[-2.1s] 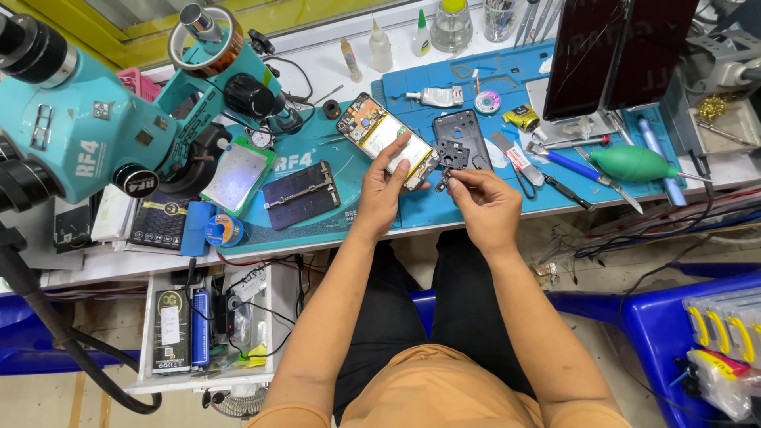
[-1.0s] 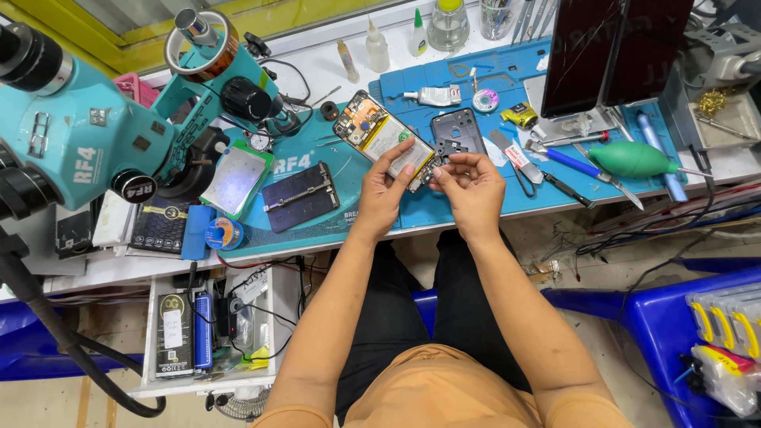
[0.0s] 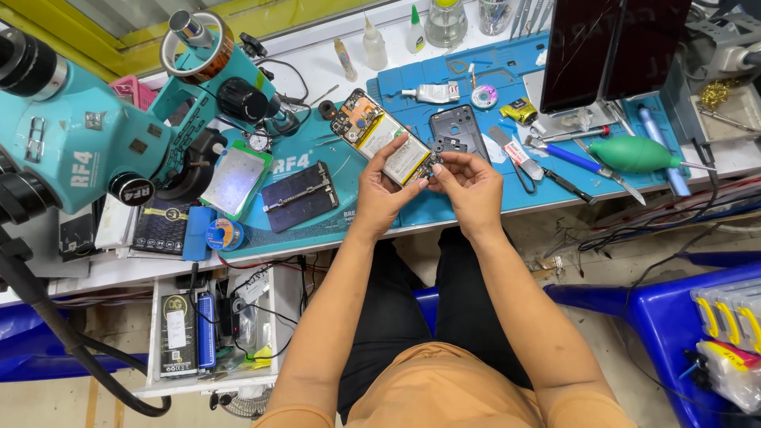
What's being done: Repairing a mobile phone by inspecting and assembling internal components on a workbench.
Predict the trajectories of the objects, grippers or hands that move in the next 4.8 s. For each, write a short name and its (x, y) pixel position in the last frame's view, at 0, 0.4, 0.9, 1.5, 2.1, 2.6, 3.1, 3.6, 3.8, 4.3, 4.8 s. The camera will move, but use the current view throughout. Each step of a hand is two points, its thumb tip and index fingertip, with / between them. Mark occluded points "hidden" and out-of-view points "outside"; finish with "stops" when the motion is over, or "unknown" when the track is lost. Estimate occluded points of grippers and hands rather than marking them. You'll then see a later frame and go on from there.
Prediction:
opened phone with exposed battery: (383, 138) (384, 138) (383, 139) (384, 138) (384, 139) (388, 141) (396, 169) (444, 232) (467, 289) (467, 269) (463, 267)
small charging circuit board: (428, 170) (428, 170) (428, 170) (427, 172) (427, 170) (427, 174) (445, 206) (510, 213) (478, 237) (462, 221) (458, 219)
left hand: (428, 181)/(403, 132) (428, 180)/(406, 133) (428, 180)/(405, 133) (420, 172)/(405, 134) (426, 177)/(405, 132) (423, 184)/(360, 121) (389, 200)/(377, 147) (325, 247)/(425, 238) (409, 271)/(458, 258) (463, 254)/(469, 232) (459, 249)/(466, 229)
right hand: (434, 166)/(442, 155) (434, 166)/(442, 157) (438, 166)/(442, 165) (436, 166)/(440, 160) (434, 168)/(443, 157) (430, 173)/(437, 158) (462, 196)/(472, 175) (518, 195)/(532, 176) (489, 225)/(490, 202) (479, 230)/(476, 220) (475, 226)/(467, 224)

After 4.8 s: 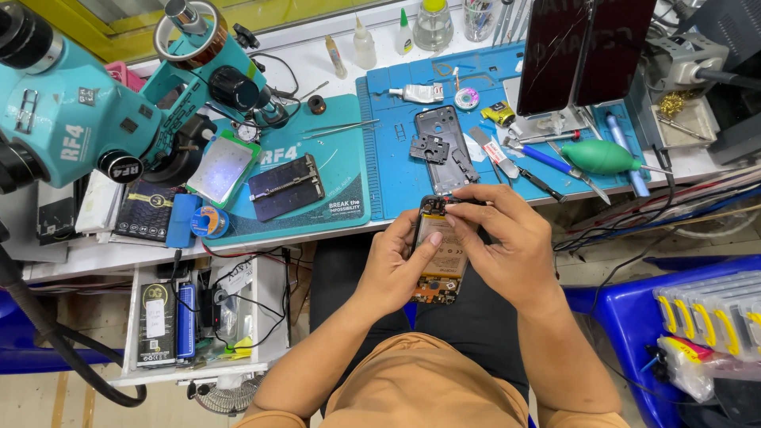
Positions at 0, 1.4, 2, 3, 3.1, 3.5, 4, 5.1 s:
left hand: (438, 235)/(445, 217) (427, 217)/(446, 225) (423, 215)/(434, 230) (422, 215)/(435, 227) (423, 216)/(436, 226) (432, 222)/(442, 222) (432, 231)/(439, 224) (436, 224)/(439, 220)
right hand: (453, 212)/(446, 210) (465, 219)/(447, 220) (453, 217)/(445, 221) (441, 219)/(451, 200) (439, 220)/(451, 198) (442, 213)/(449, 197) (444, 218)/(447, 203) (442, 222)/(444, 202)

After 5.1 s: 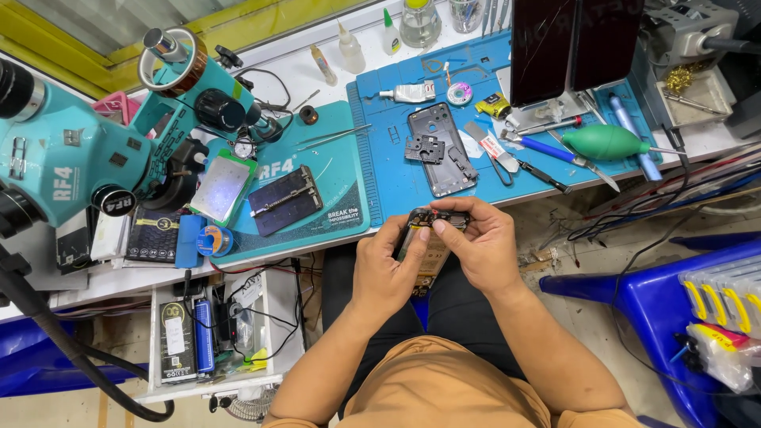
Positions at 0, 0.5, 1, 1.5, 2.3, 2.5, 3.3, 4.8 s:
opened phone with exposed battery: (432, 251) (430, 250) (431, 251) (415, 251) (369, 165) (345, 150) (354, 141) (350, 145)
small charging circuit board: (423, 216) (422, 216) (423, 217) (397, 208) (400, 208) (383, 180) (388, 178) hidden
narrow black speaker cover: (461, 162) (461, 162) (461, 162) (461, 162) (461, 162) (460, 162) (409, 176) (388, 175)
left hand: (423, 227)/(428, 222) (422, 228)/(425, 226) (424, 227)/(425, 225) (397, 218)/(402, 220) (387, 188)/(370, 173) (366, 163)/(347, 153) (362, 165)/(349, 145) (382, 180)/(342, 141)
right hand: (435, 222)/(436, 202) (432, 221)/(436, 202) (434, 222)/(437, 203) (457, 216)/(430, 191) (468, 170)/(474, 152) (467, 174)/(470, 164) (427, 161)/(422, 154) (402, 155)/(398, 153)

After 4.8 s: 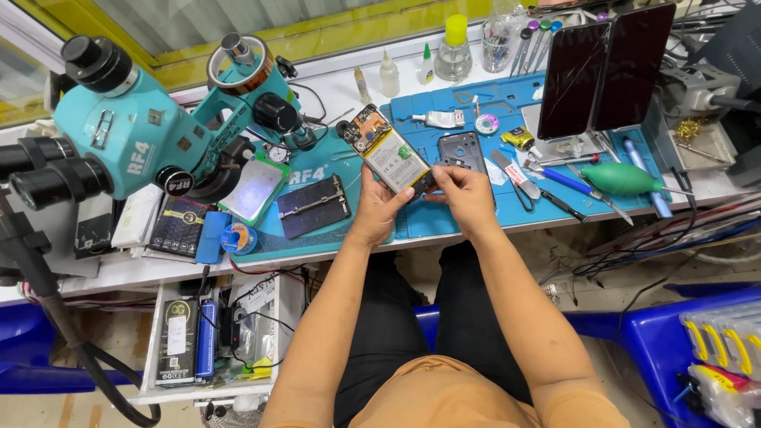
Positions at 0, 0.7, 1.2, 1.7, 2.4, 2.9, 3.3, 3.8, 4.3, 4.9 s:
opened phone with exposed battery: (388, 155) (378, 151) (380, 156) (388, 158) (389, 157) (388, 158) (388, 159) (391, 161) (390, 162) (406, 171)
narrow black speaker cover: (422, 184) (415, 177) (411, 188) (410, 193) (411, 193) (412, 191) (410, 192) (413, 191) (412, 193) (421, 209)
red-capped precision screwdriver: (568, 160) (568, 160) (568, 160) hidden hidden hidden (558, 186) (468, 213) (471, 202) (461, 198)
green rubber air blower: (620, 180) (620, 180) (620, 180) (640, 171) (642, 189) (646, 193) (616, 183) stops
left hand: (414, 190)/(380, 151) (407, 183)/(363, 150) (398, 176)/(366, 151) (404, 179)/(374, 151) (404, 177)/(375, 150) (402, 178)/(375, 150) (403, 177)/(378, 151) (405, 180)/(350, 144) (405, 180)/(375, 143) (407, 178)/(420, 182)
right hand: (435, 169)/(429, 167) (545, 185)/(544, 180) (575, 195)/(585, 203) (577, 167)/(567, 165) (588, 156)/(583, 156) (582, 156)/(573, 158) (551, 177)/(553, 181) (471, 204)/(467, 194) (475, 196)/(471, 189) (474, 197)/(471, 189)

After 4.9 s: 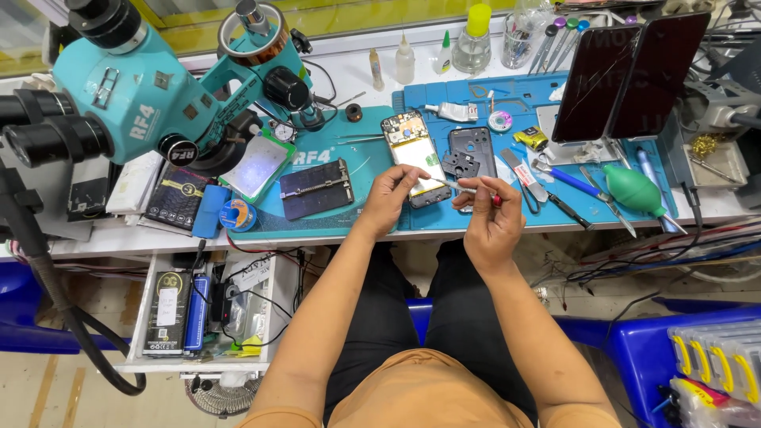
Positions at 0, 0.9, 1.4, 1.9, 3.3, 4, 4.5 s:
opened phone with exposed battery: (416, 158) (420, 160) (413, 155) (409, 150) (399, 146) stops
narrow black speaker cover: (430, 197) (431, 204) (429, 195) hidden hidden (428, 179) (425, 178)
red-capped precision screwdriver: (471, 190) (477, 180) (453, 202) hidden hidden (453, 184) (466, 183)
left hand: (417, 165)/(429, 170) (429, 183)/(430, 182) (418, 172)/(430, 162) (421, 176)/(427, 157) (418, 187)/(409, 139) stops
right hand: (485, 190)/(483, 181) (475, 174)/(493, 158) (436, 200)/(451, 180) (418, 204)/(409, 178) (417, 192)/(414, 173) (447, 185)/(460, 156) (464, 185)/(474, 173)

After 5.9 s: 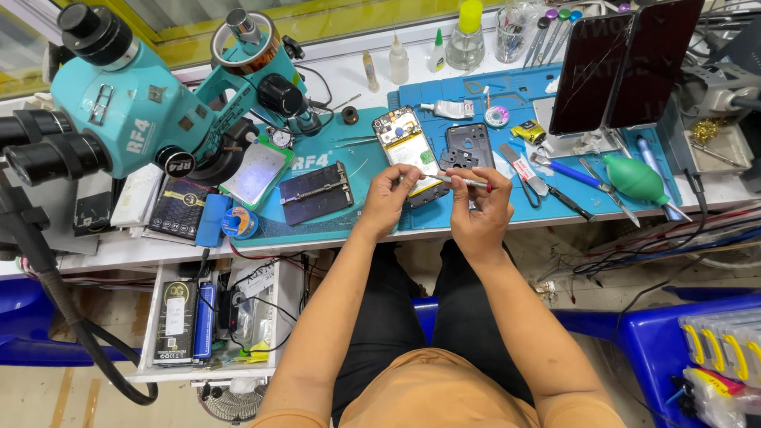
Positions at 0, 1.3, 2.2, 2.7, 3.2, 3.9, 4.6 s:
opened phone with exposed battery: (411, 156) (412, 157) (400, 153) stops
red-capped precision screwdriver: (461, 181) (465, 181) (459, 185) (448, 178) (445, 174) (458, 174) (474, 183)
left hand: (417, 171)/(424, 177) (420, 173)/(425, 174) (412, 170)/(421, 159) (422, 182)/(419, 158) (421, 182)/(417, 158) (416, 179)/(410, 153) (417, 177)/(412, 154)
right hand: (456, 176)/(472, 171) (455, 177)/(476, 161) (454, 185)/(463, 164) (451, 174)/(448, 153) (449, 174)/(442, 148) (464, 173)/(475, 151) (471, 181)/(481, 178)

